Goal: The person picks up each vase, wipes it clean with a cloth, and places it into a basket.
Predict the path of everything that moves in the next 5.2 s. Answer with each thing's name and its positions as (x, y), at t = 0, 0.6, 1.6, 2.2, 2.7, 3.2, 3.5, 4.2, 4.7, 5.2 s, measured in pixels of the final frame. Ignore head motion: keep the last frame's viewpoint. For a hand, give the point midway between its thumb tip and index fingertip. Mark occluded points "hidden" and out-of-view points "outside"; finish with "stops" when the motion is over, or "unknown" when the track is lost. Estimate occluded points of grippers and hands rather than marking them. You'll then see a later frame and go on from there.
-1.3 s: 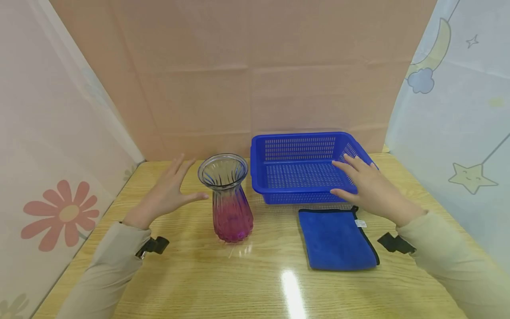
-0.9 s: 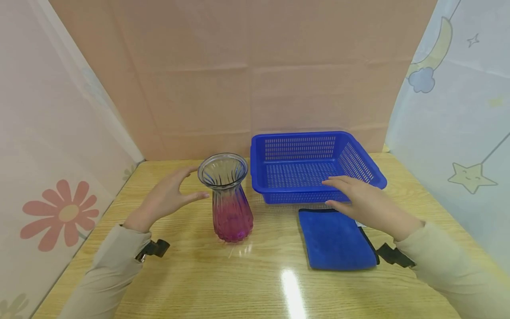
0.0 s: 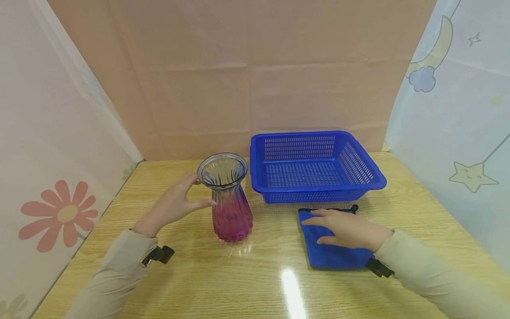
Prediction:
blue cloth with black trim: (336, 239) (336, 239) (332, 238) (329, 236) (317, 234) (302, 231) (294, 228) (275, 219) (263, 213) (254, 211)
left hand: (215, 189) (219, 189) (220, 190) (220, 190) (222, 191) (223, 195) stops
right hand: (315, 236) (314, 248) (316, 246) (318, 239) (309, 230) (301, 225) (296, 221) (282, 208) (273, 193) (264, 192)

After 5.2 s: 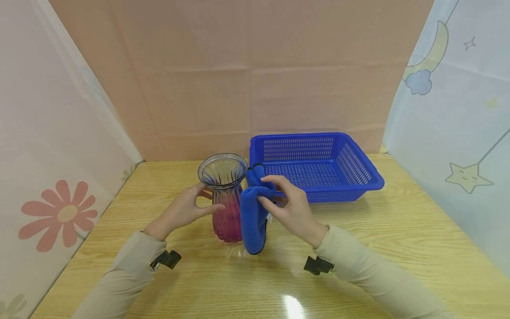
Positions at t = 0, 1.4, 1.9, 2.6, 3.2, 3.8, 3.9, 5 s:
blue cloth with black trim: (254, 210) (247, 206) (245, 206) (245, 212) (245, 216) (248, 221) (248, 222) (243, 214)
right hand: (264, 192) (253, 190) (251, 190) (246, 198) (247, 202) (249, 208) (249, 210) (245, 198)

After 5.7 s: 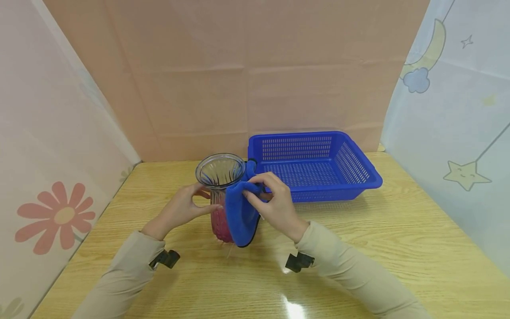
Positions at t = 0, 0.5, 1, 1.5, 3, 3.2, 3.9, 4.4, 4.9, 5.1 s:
blue cloth with black trim: (242, 206) (242, 210) (243, 218) (246, 223) (242, 207) (244, 204) (245, 199) (243, 202) (242, 207) (242, 210)
right hand: (249, 191) (245, 194) (244, 201) (247, 209) (248, 191) (251, 188) (254, 183) (251, 186) (248, 192) (245, 194)

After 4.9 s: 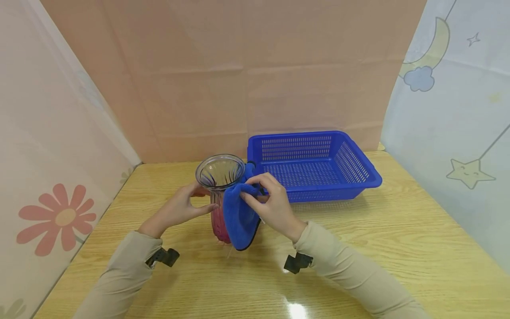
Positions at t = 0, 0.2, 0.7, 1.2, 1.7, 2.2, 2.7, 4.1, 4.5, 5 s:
blue cloth with black trim: (241, 208) (241, 211) (243, 219) (245, 223) (243, 216) (241, 211) (242, 205) (242, 215) (244, 220) (246, 223)
right hand: (246, 193) (244, 194) (244, 204) (246, 210) (243, 200) (243, 195) (249, 191) (243, 200) (245, 206) (246, 209)

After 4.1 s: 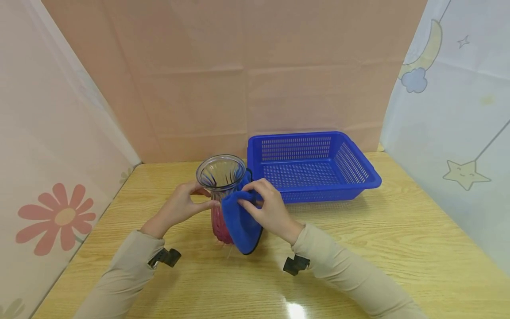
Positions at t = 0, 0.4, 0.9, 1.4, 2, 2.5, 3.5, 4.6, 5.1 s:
blue cloth with black trim: (242, 215) (244, 220) (246, 223) (242, 214) (242, 206) (242, 204) (243, 219) stops
right hand: (243, 200) (245, 206) (246, 209) (243, 197) (249, 190) (250, 189) (244, 204) (247, 210) (246, 205)

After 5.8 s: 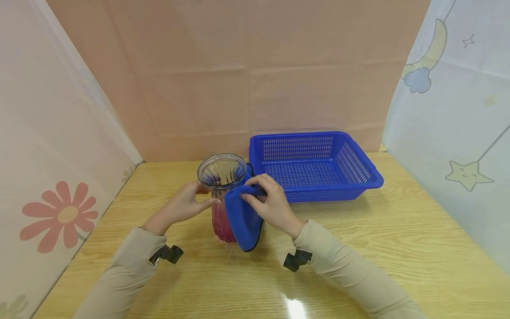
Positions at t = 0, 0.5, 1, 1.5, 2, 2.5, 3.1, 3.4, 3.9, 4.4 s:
blue cloth with black trim: (244, 211) (244, 207) (248, 199) (246, 204) (244, 210) (244, 215) (247, 221) (247, 222) (245, 216) (243, 213)
right hand: (245, 195) (249, 191) (257, 183) (252, 188) (247, 194) (245, 201) (247, 207) (247, 207) (245, 200) (245, 196)

